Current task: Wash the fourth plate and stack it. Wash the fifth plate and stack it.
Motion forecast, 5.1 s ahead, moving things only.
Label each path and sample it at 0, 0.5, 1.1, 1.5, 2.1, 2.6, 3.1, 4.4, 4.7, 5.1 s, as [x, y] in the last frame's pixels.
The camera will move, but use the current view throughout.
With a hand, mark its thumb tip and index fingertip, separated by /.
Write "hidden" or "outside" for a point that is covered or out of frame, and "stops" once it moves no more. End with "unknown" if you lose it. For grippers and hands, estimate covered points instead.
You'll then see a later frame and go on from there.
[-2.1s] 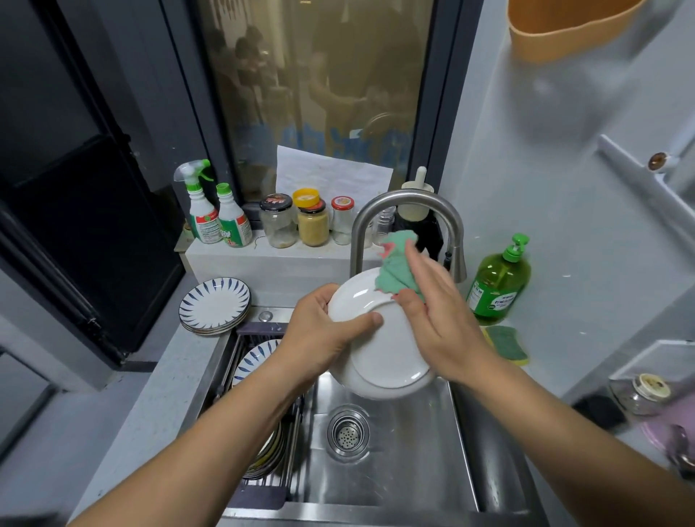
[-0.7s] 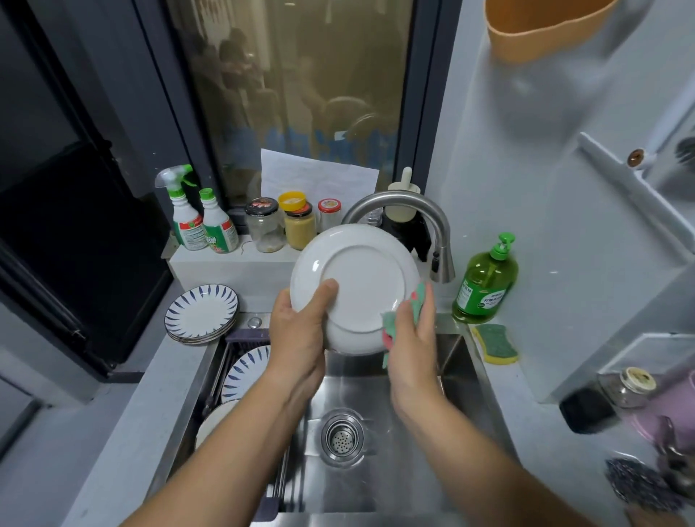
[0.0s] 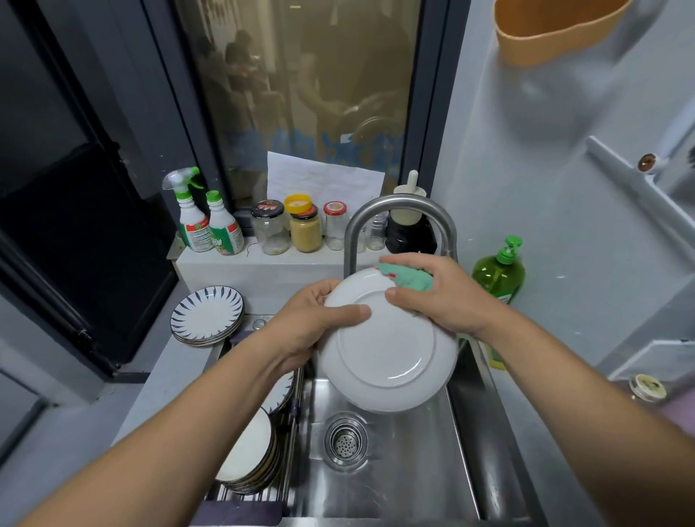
green and pink dishcloth: [406, 278] [417, 299] [415, 311] [381, 328] [287, 316] [249, 285] [232, 285] [265, 303] [321, 341] [427, 355]
white plate with blue rim strokes: [388, 340] [363, 304] [362, 322] [332, 333] [256, 295] [218, 307] [202, 307] stops
left hand: [367, 318]/[358, 299] [358, 312]/[350, 299] [364, 333]/[354, 323] [317, 323]/[306, 316] [232, 312]/[223, 286] [170, 282]/[195, 287] [173, 292]/[176, 289] [248, 287]/[274, 298] [307, 304]/[342, 318] [338, 331]/[352, 342]
right hand: [385, 292]/[378, 261] [406, 292]/[424, 271] [387, 315]/[397, 288] [360, 331]/[374, 309] [299, 273]/[275, 285] [243, 285]/[236, 282] [231, 288]/[228, 282] [261, 306]/[266, 290] [323, 314]/[313, 309] [411, 347]/[405, 341]

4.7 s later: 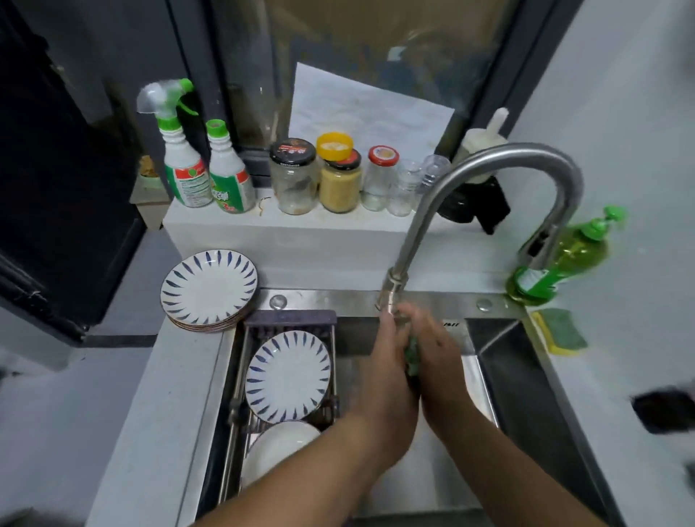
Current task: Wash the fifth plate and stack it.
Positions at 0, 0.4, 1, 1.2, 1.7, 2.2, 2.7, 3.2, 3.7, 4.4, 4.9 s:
green and pink dishcloth: [412, 354] [546, 370] [556, 389] [547, 394] [524, 405] [399, 391] [345, 367] [343, 363] [341, 360] [370, 351] [436, 362]
white plate with blue rim strokes: [288, 376] [288, 376] [288, 376] [288, 376] [288, 376] [288, 376] [293, 377] [297, 378] [294, 380] [311, 354] [349, 350]
left hand: [398, 306]/[432, 320] [438, 343]/[452, 355] [447, 375]/[460, 385] [450, 379]/[465, 392] [462, 382]/[468, 391] [332, 337]/[352, 359] [268, 334]/[269, 337] [281, 320]/[276, 330] [279, 317]/[276, 331] [266, 323]/[285, 336] [299, 316]/[316, 327]
right hand: [408, 315]/[391, 307] [522, 358]/[515, 351] [528, 360]/[546, 404] [529, 366]/[550, 405] [525, 354]/[510, 389] [385, 353]/[377, 371] [326, 365]/[332, 367] [325, 361]/[339, 365] [334, 358]/[339, 372] [353, 343]/[359, 351] [427, 333]/[421, 347]

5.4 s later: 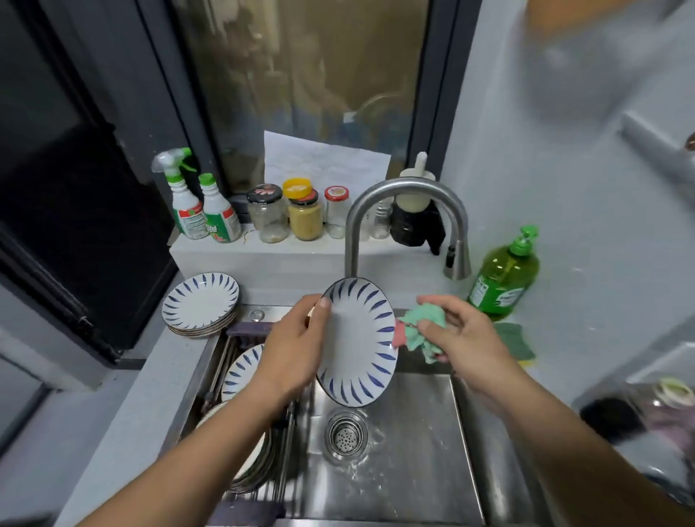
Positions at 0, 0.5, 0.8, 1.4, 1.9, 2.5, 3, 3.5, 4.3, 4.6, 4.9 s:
green and pink dishcloth: [421, 330] [397, 362] [331, 354] [306, 375] [310, 354] [322, 370] [356, 383] [368, 353] [434, 298] [353, 329] [403, 320]
white plate with blue rim strokes: [356, 341] [372, 342] [383, 353] [351, 314] [373, 341] [371, 346] [356, 325] [341, 342] [363, 363] [369, 383] [356, 368]
left hand: [326, 294]/[336, 311] [323, 308]/[339, 321] [302, 326]/[341, 330] [271, 293]/[301, 303] [294, 312]/[318, 336] [296, 312]/[326, 329] [289, 310]/[317, 312] [319, 327]/[350, 337] [329, 349]/[325, 330] [361, 366]/[343, 342] [340, 360]/[323, 339]
right hand: [417, 325]/[415, 303] [399, 383]/[384, 356] [330, 413]/[311, 349] [319, 413]/[310, 405] [309, 407]/[300, 350] [324, 415]/[314, 356] [362, 417]/[354, 392] [363, 371]/[367, 364] [432, 299]/[438, 275] [352, 336]/[338, 315] [387, 318]/[386, 299]

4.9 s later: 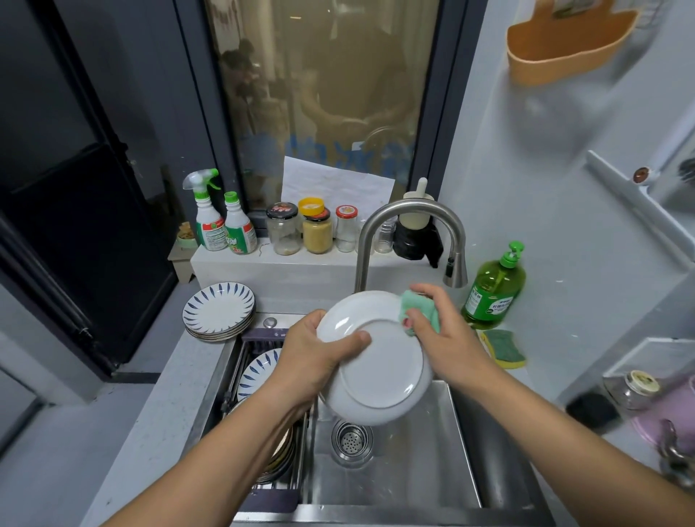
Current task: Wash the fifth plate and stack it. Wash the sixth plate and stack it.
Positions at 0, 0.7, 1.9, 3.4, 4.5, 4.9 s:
green and pink dishcloth: [419, 311] [427, 306] [410, 311] [241, 288] [258, 288] [274, 311]
white plate with blue rim strokes: [375, 358] [367, 301] [370, 291] [207, 299] [222, 306] [218, 306]
left hand: [370, 341]/[350, 329] [364, 310]/[351, 300] [361, 293]/[344, 280] [184, 281]/[193, 282] [187, 289]/[198, 292] [178, 288]/[178, 289]
right hand: [406, 310]/[405, 294] [408, 292]/[413, 289] [397, 312]/[427, 288] [238, 287]/[231, 296] [254, 284]/[256, 292] [273, 301]/[270, 306]

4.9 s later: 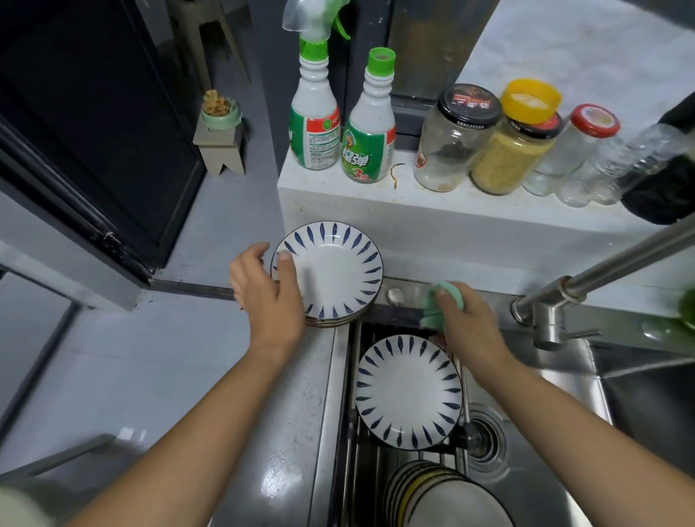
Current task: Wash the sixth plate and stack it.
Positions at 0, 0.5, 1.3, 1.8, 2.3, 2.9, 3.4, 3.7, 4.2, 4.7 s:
green and pink dishcloth: [440, 306] [486, 410] [474, 422] [505, 405] [603, 416] outside outside outside outside outside
white plate with blue rim strokes: [408, 391] [408, 391] [413, 395] [442, 387] [525, 401] outside outside outside hidden hidden
left hand: [279, 253]/[270, 246] [414, 327]/[393, 329] [427, 327]/[407, 336] [448, 328]/[423, 330] [472, 324]/[493, 332] outside outside outside outside outside
right hand: [439, 287]/[429, 294] [485, 382]/[476, 393] [476, 392]/[465, 397] [511, 377]/[494, 385] [617, 380]/[586, 386] outside outside outside outside outside

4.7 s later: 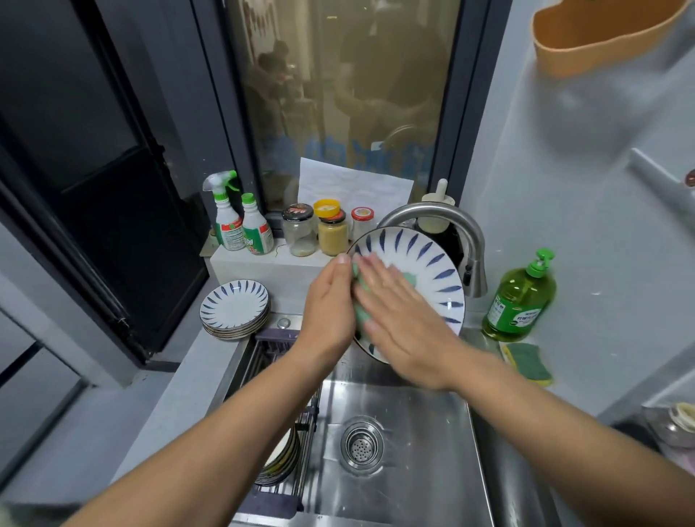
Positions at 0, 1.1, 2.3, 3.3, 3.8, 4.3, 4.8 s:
green and pink dishcloth: [375, 296] [360, 287] [371, 326] [451, 298] [401, 276] [442, 276] [446, 287]
white plate with blue rim strokes: [405, 296] [412, 306] [382, 308] [404, 348] [391, 348] [392, 328] [401, 338]
left hand: [345, 258]/[371, 272] [344, 264]/[372, 272] [325, 289]/[350, 294] [379, 330]/[377, 323] [396, 331]/[385, 314] [379, 308]/[367, 296] [390, 317]/[375, 301]
right hand: [364, 315]/[355, 267] [358, 313]/[354, 262] [365, 338]/[361, 320] [429, 288]/[428, 288] [405, 300]/[392, 268] [436, 296]/[432, 271] [426, 289]/[438, 249]

